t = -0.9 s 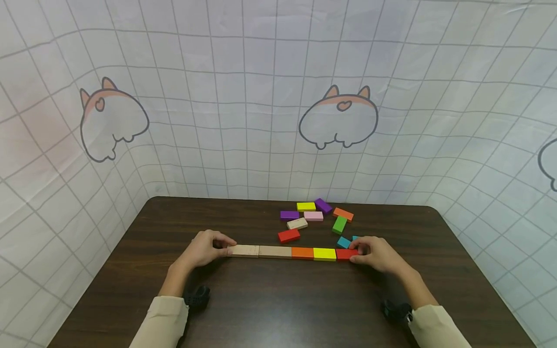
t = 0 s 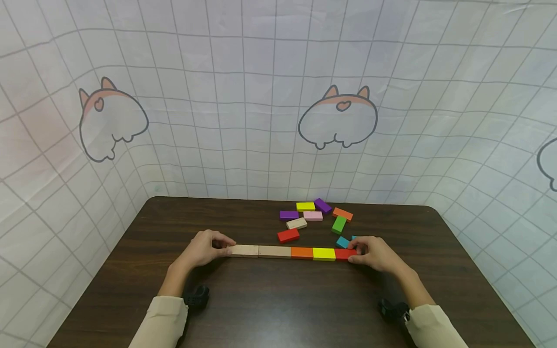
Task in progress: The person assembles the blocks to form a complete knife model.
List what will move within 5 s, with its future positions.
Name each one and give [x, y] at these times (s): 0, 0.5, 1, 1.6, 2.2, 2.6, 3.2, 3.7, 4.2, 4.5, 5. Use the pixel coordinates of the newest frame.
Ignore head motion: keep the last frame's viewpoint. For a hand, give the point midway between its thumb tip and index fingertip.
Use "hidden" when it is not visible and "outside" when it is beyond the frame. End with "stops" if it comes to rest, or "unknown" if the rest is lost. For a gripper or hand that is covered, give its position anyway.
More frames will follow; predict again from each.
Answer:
red block: [288, 235] [288, 235] [288, 235] [288, 235] [288, 235] [288, 236] [287, 237] [291, 235] [296, 249] [296, 262] [293, 267]
right hand: [344, 251] [345, 251] [347, 245] [320, 218] [294, 228] [290, 232] [289, 234] [293, 234] [299, 247] [299, 258] [297, 264]

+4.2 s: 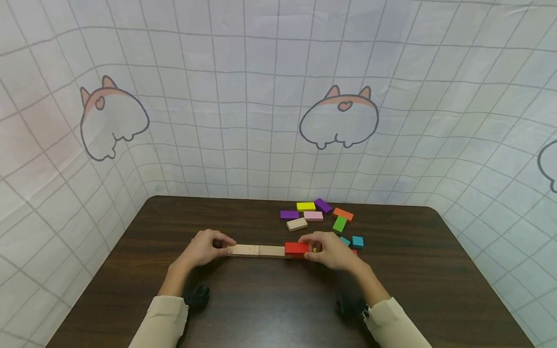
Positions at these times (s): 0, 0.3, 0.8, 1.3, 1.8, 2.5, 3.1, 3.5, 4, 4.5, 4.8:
red block: [297, 249] [297, 262] [294, 267] [291, 267] [288, 266] [283, 263] stops
right hand: [300, 247] [299, 258] [297, 264] [296, 264] [293, 264] [289, 261] [287, 260] [287, 260] [287, 259] [309, 235] [332, 220]

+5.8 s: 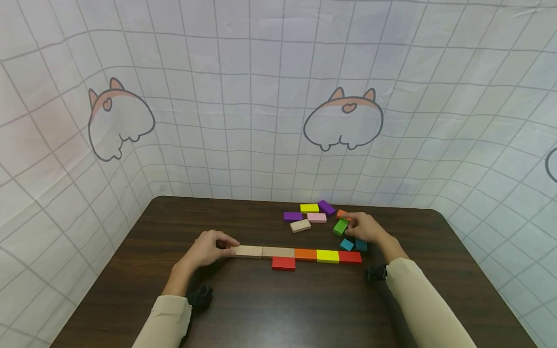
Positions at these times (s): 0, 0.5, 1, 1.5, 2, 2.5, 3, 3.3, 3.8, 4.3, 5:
green block: [341, 227] [341, 228] [339, 229] [339, 224] [340, 224] [340, 239] [335, 260] [329, 266] [322, 268] [317, 268] [316, 267]
right hand: [339, 223] [340, 223] [341, 226] [342, 222] [343, 223] [344, 238] [339, 258] [334, 263] [326, 265] [323, 265] [321, 263]

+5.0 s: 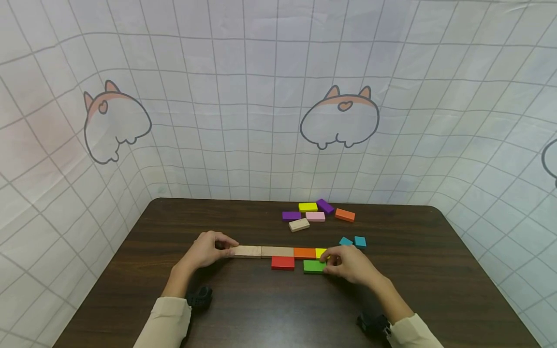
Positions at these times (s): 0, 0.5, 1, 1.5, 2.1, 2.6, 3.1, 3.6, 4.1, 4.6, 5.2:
right hand: [320, 262] [315, 261] [312, 260] [311, 260] [310, 260] [314, 248] [307, 224] [303, 222] [304, 226] stops

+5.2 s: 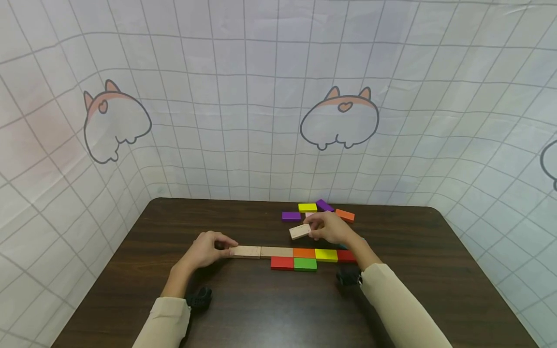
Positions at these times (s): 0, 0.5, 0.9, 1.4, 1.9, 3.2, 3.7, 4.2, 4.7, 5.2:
short natural wood block: [300, 231] [306, 236] [316, 248] [330, 262] [334, 267] [331, 266] stops
right hand: [304, 228] [310, 233] [321, 245] [333, 258] [337, 262] [335, 263] [333, 262] [332, 261] [332, 261] [335, 243]

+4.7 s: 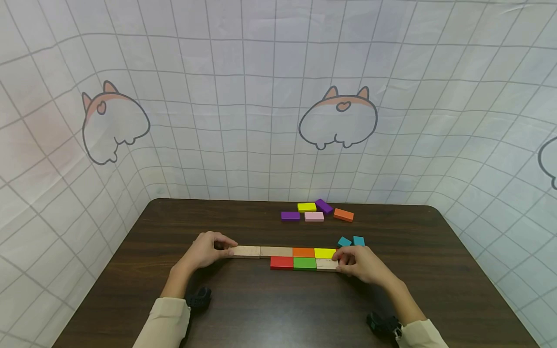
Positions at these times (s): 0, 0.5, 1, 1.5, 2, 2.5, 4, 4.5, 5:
pink block: [314, 217] [314, 217] [314, 217] [314, 217] [311, 226] [309, 241] [295, 280] [286, 275] [283, 274]
right hand: [331, 261] [334, 243] [321, 216] [316, 215] [314, 225] [313, 241] [299, 276] [291, 272] [287, 271]

